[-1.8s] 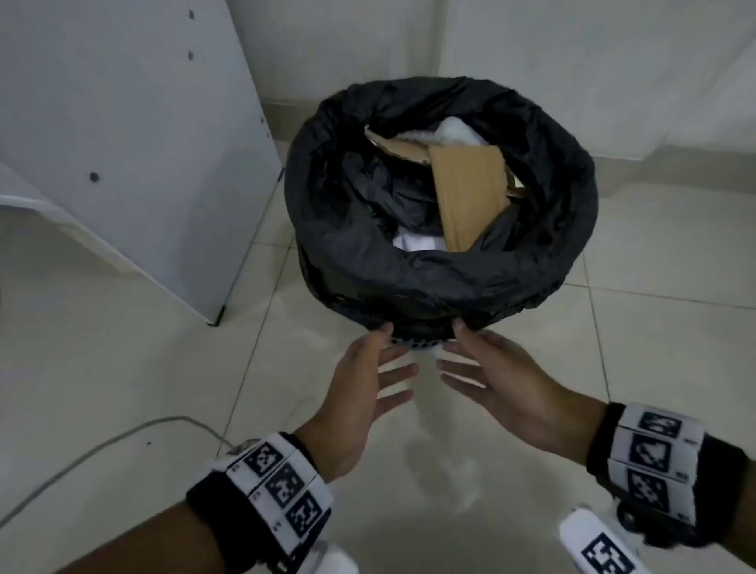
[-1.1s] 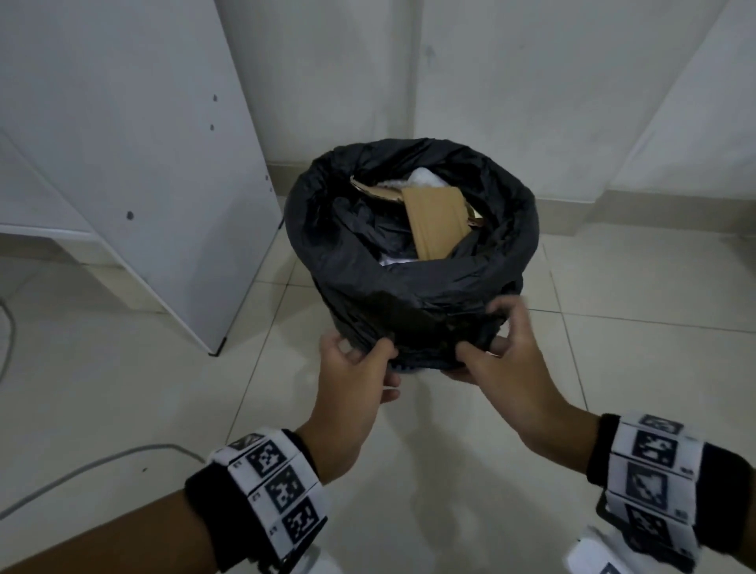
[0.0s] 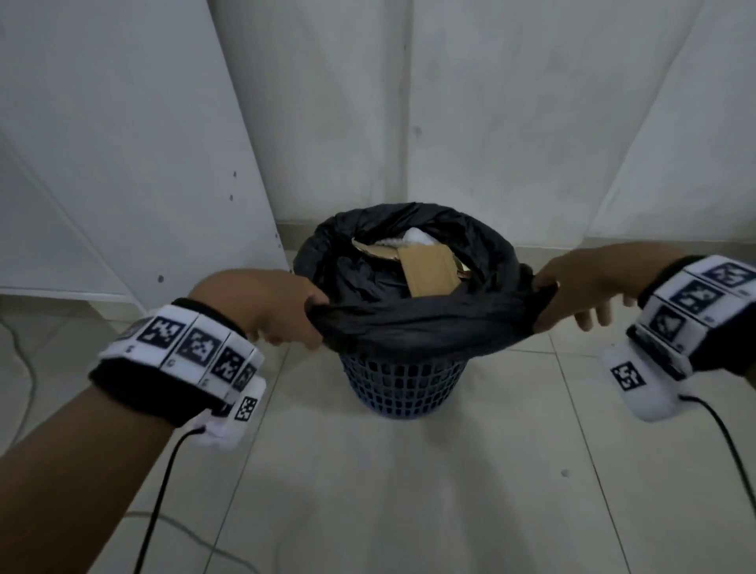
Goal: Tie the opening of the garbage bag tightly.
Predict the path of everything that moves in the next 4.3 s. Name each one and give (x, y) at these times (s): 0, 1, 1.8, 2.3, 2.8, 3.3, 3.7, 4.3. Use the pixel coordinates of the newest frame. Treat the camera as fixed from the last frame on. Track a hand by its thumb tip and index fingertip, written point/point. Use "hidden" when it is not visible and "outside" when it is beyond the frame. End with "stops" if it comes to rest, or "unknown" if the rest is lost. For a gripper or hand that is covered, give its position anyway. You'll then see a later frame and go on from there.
black garbage bag with red drawstring: (413, 284) (408, 281) (422, 238) (432, 253) (424, 244) (415, 260) stops
left hand: (321, 341)/(326, 330) (305, 231)/(294, 259) (309, 144)/(313, 118) (376, 222)/(361, 198) (362, 209)/(362, 165) (387, 201)/(385, 175) (366, 213)/(384, 174) (370, 187)/(381, 185)
right hand: (532, 328)/(540, 308) (491, 187)/(496, 225) (530, 90)/(498, 118) (471, 221)/(483, 205) (453, 103)/(438, 103) (389, 207)/(391, 189) (399, 213)/(406, 206) (419, 184)/(406, 179)

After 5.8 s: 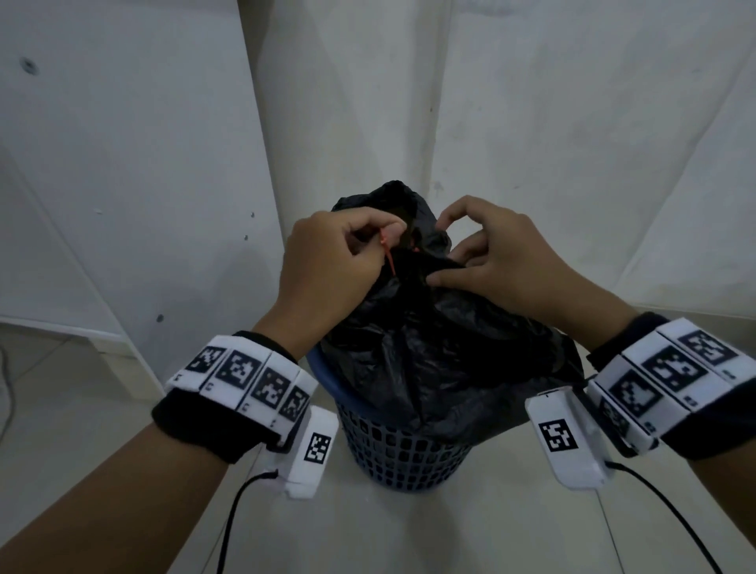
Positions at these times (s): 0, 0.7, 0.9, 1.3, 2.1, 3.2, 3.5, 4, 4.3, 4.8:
black garbage bag with red drawstring: (435, 336) (433, 341) (434, 343) (433, 342) (420, 337) (415, 335) (417, 337) (415, 343) (417, 340) (410, 343)
left hand: (394, 224)/(404, 222) (417, 241)/(412, 255) (414, 238)/(415, 249) (410, 239)/(417, 234) (410, 197)/(417, 171) (362, 182)/(364, 148) (368, 222)/(380, 200) (328, 195)/(343, 155) (261, 241)/(286, 209) (309, 317)/(299, 338)
right hand: (428, 283)/(439, 234) (427, 274)/(439, 237) (433, 297)/(440, 257) (428, 272)/(434, 253) (395, 244)/(389, 218) (404, 258)/(410, 262) (431, 267)/(416, 238) (409, 268)/(431, 280) (432, 286)/(426, 283) (416, 281)/(406, 277)

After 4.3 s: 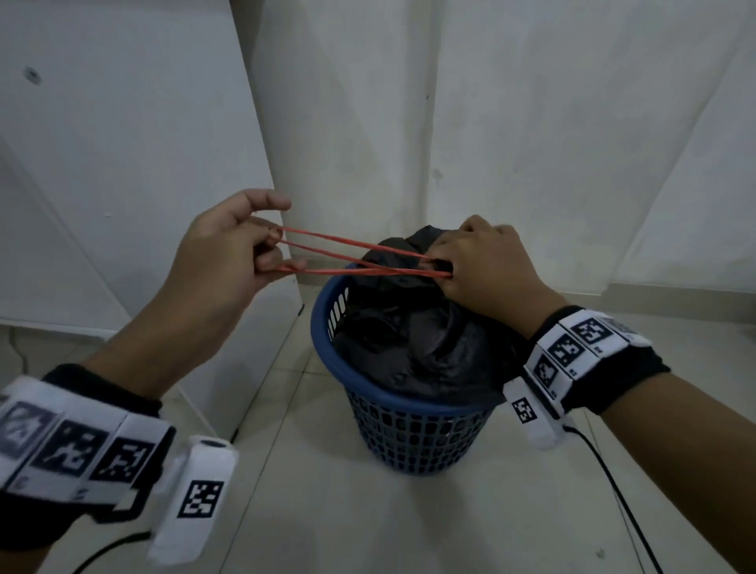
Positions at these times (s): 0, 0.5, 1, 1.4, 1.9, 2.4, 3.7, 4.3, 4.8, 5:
black garbage bag with red drawstring: (421, 325) (414, 328) (423, 332) (433, 331) (445, 314) (439, 319) (434, 336) (436, 340) (436, 346) (437, 347)
left hand: (265, 236)/(288, 203) (315, 306)/(307, 327) (285, 328)/(251, 371) (276, 191)/(304, 177) (410, 189)/(396, 202) (437, 210)/(409, 199) (380, 249)/(383, 268) (395, 193)/(418, 193) (414, 228)/(415, 243) (412, 232)/(415, 246)
right hand: (434, 273)/(428, 270) (418, 268)/(408, 266) (412, 304)/(403, 301) (434, 278)/(430, 278) (475, 186)/(459, 208) (448, 178)/(431, 195) (447, 212)/(438, 234) (443, 209)/(440, 241) (416, 247)/(406, 239) (407, 260)/(405, 258)

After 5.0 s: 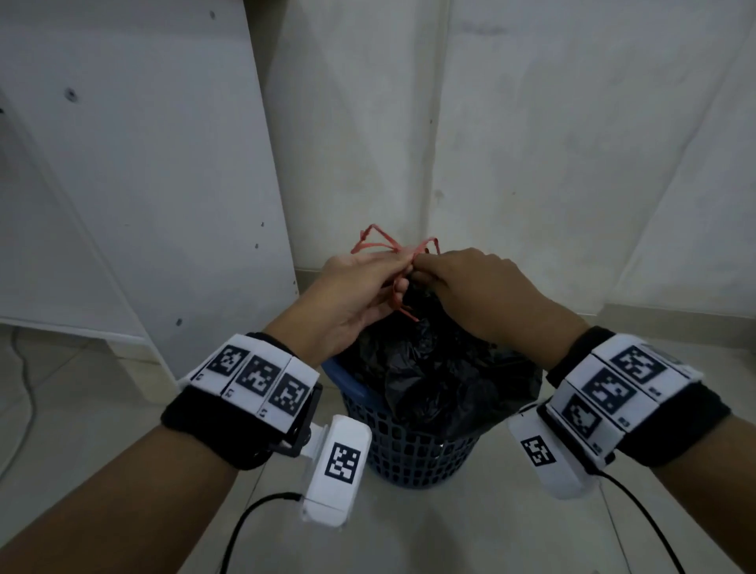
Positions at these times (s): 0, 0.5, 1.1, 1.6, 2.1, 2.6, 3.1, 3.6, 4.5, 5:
black garbage bag with red drawstring: (435, 360) (428, 356) (433, 358) (429, 365) (431, 368) (432, 354) (427, 343) (420, 334) (428, 335) (431, 335)
left hand: (413, 249)/(416, 262) (409, 240)/(406, 243) (412, 234)/(411, 243) (405, 242)/(412, 258) (405, 244)/(410, 257) (379, 240)/(390, 246) (350, 221)/(361, 219) (340, 224)/(336, 217) (394, 266)/(395, 262) (379, 278)/(373, 278)
right hand: (408, 275)/(406, 274) (408, 270)/(403, 280) (419, 257)/(401, 276) (400, 277)/(390, 279) (405, 281)/(388, 282) (447, 210)/(420, 247) (475, 229)/(460, 225) (458, 245)/(455, 243) (453, 260)/(468, 273) (502, 269)/(503, 280)

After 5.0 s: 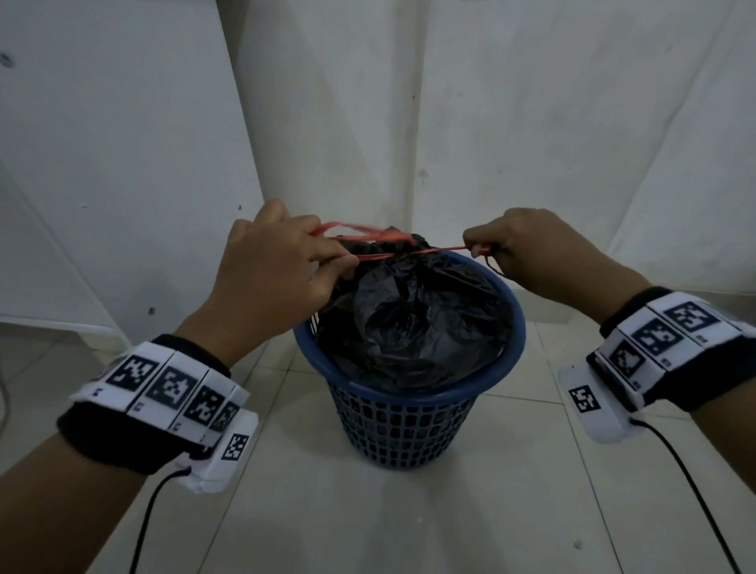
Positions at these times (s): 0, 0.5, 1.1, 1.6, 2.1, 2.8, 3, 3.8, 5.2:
black garbage bag with red drawstring: (413, 317) (406, 305) (415, 346) (418, 350) (412, 328) (420, 302) (409, 303) (417, 321) (420, 328)
left hand: (357, 258)/(352, 259) (378, 191)/(400, 204) (403, 239)/(404, 267) (412, 277)/(399, 255) (367, 311)/(371, 278) (378, 250)/(385, 240) (357, 220)/(331, 274) (411, 272)/(409, 303) (416, 280)/(405, 299)
right hand: (486, 248)/(487, 259) (443, 212)/(441, 200) (425, 252)/(433, 255) (440, 222)/(447, 226) (428, 296)/(437, 257) (454, 187)/(452, 216) (434, 237)/(450, 265) (423, 279)/(430, 296) (430, 304)/(424, 296)

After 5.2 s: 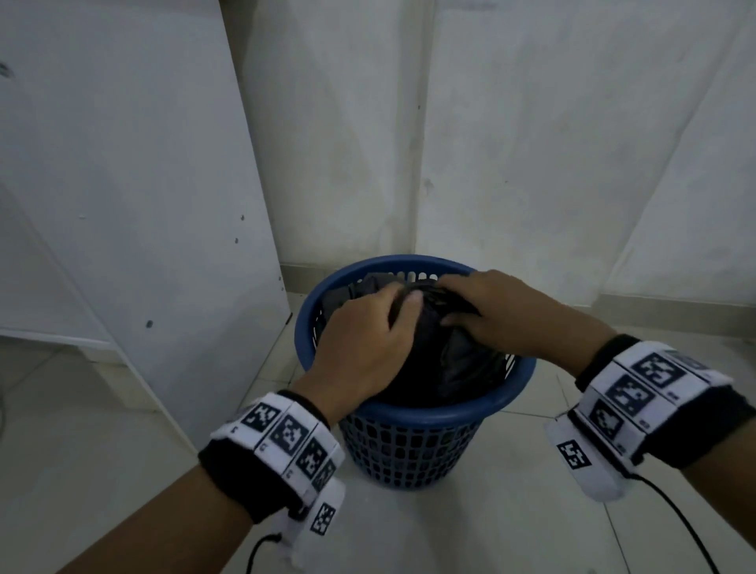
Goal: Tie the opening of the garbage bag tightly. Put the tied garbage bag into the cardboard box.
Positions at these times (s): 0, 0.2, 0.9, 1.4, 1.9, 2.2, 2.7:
left hand: (424, 294)/(412, 313) (432, 339)/(403, 313) (411, 310)/(415, 290) (441, 342)/(418, 328) (437, 335)/(415, 299) (438, 339)/(403, 307) (421, 287)/(397, 282)
right hand: (438, 318)/(432, 309) (428, 324)/(446, 335) (425, 301)/(437, 325) (426, 296)/(455, 314) (456, 303)/(459, 324) (531, 307)/(539, 316) (524, 307)/(516, 328)

